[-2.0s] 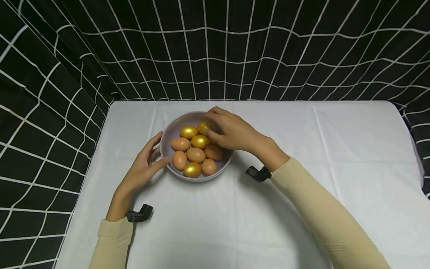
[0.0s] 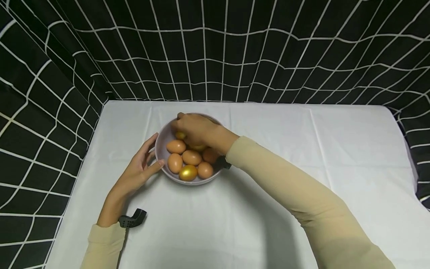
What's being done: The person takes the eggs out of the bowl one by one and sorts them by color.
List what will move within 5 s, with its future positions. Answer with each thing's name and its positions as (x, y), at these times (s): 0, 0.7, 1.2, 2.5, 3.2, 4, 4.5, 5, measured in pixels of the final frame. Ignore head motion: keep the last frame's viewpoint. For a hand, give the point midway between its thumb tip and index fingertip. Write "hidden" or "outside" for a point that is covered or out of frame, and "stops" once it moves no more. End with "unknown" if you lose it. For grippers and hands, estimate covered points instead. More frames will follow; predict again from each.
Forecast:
golden egg: (182, 134) (185, 133) (204, 128) (245, 135) (243, 137) (242, 139) (231, 148) (231, 148)
right hand: (192, 136) (193, 134) (213, 128) (252, 131) (249, 132) (249, 133) (243, 128) (230, 122)

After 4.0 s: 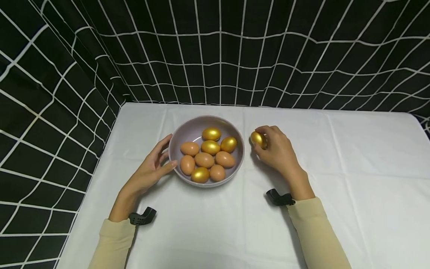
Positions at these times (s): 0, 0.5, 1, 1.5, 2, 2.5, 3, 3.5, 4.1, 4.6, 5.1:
golden egg: (259, 140) (249, 149) stops
golden egg: (212, 134) (212, 134) (212, 134) (212, 134) (212, 134) (207, 134) (207, 135) (205, 136) (204, 132) (212, 128) (236, 128)
right hand: (262, 137) (256, 132) (243, 125) (235, 123) (223, 127) (213, 133) (213, 139) (215, 138) (210, 134) (219, 130) (243, 128)

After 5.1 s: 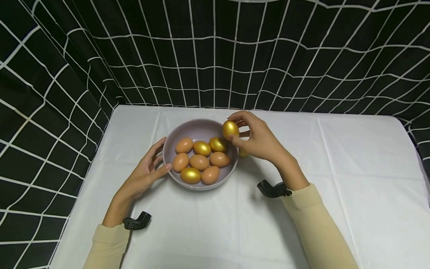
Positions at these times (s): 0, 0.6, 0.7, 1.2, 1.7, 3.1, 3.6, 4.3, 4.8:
golden egg: (230, 130) (254, 141) (255, 141) (257, 145) stops
right hand: (237, 131) (261, 139) (262, 140) (262, 142) (261, 144) (251, 136) (233, 131) (218, 139) (221, 146)

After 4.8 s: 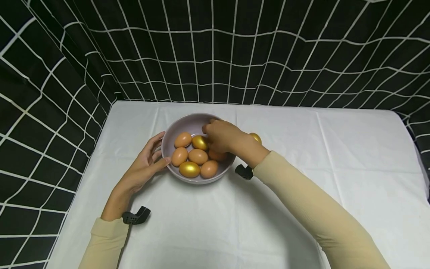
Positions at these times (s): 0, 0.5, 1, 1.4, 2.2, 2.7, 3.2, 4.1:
golden egg: (214, 139) (213, 138) (211, 137) (210, 135) (225, 135) (243, 133) (260, 134) (272, 140)
right hand: (220, 141) (219, 138) (223, 139) (223, 138) (230, 136) (250, 133) (265, 133) (275, 137)

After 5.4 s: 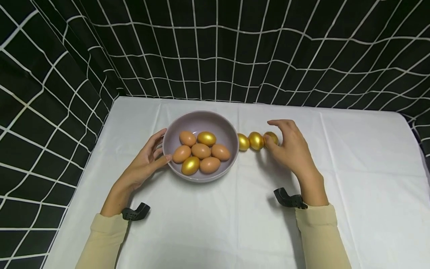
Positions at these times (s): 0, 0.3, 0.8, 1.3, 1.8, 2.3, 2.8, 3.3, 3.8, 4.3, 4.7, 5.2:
golden egg: (206, 139) (206, 139) (206, 139) (206, 139) (204, 137) (203, 136) (206, 135) (212, 129) (229, 130) (255, 131) (271, 134) (282, 135)
right hand: (272, 131) (259, 127) (228, 128) (210, 134) (212, 140) (212, 138) (214, 136) (219, 130) (235, 130) (260, 131) (275, 132) (285, 132)

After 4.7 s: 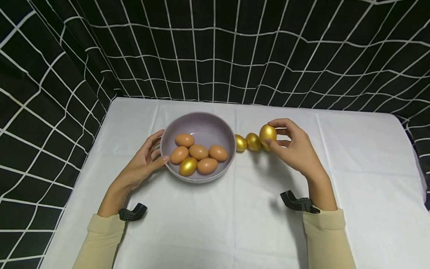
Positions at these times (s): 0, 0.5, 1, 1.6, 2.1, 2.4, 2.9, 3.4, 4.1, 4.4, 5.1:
golden egg: (268, 134) (279, 136) (285, 138) (283, 143) stops
right hand: (272, 133) (282, 133) (287, 136) (284, 140) (284, 139) (283, 136) (261, 131) (225, 139) (200, 159) (201, 164) (204, 169)

